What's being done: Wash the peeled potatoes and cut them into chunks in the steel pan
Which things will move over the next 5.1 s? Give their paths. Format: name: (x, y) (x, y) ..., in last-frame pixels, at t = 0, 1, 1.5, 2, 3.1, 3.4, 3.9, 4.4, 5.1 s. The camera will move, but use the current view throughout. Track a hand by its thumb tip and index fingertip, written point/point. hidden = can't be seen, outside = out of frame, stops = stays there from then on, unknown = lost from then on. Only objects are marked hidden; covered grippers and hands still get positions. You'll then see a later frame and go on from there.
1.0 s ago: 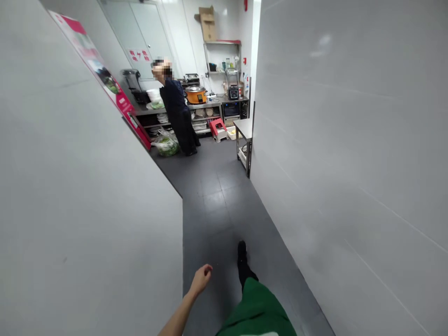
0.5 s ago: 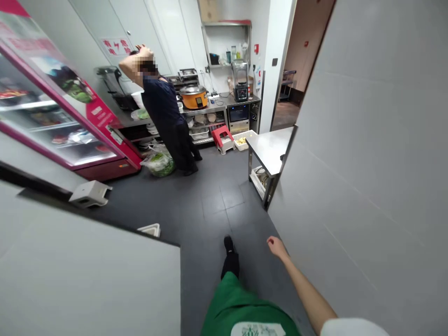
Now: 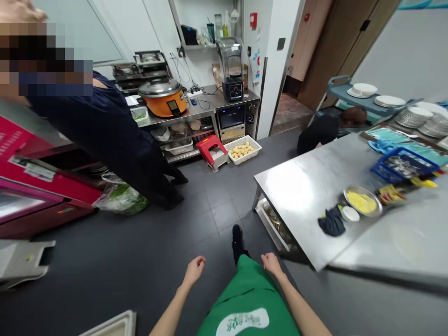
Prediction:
white plastic basket of peeled potatoes: (242, 149) (242, 149) (241, 149) (248, 143) (220, 137) (203, 150) (161, 192) (154, 276) (140, 252)
left hand: (202, 265)/(207, 266) (231, 157)/(232, 157) (236, 163)/(235, 166) (240, 159)/(240, 162) (232, 163)/(236, 170) (232, 181)/(238, 186) (201, 226)/(209, 225) (230, 242)/(238, 236) (221, 241)/(233, 237)

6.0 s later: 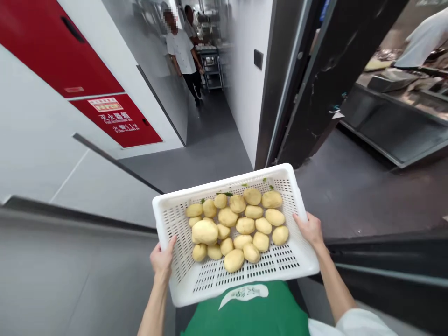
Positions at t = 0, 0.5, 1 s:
white plastic basket of peeled potatoes: (234, 233) (233, 241) (238, 244)
right hand: (291, 216)/(293, 220) (298, 224)/(297, 225) (300, 229)/(299, 230)

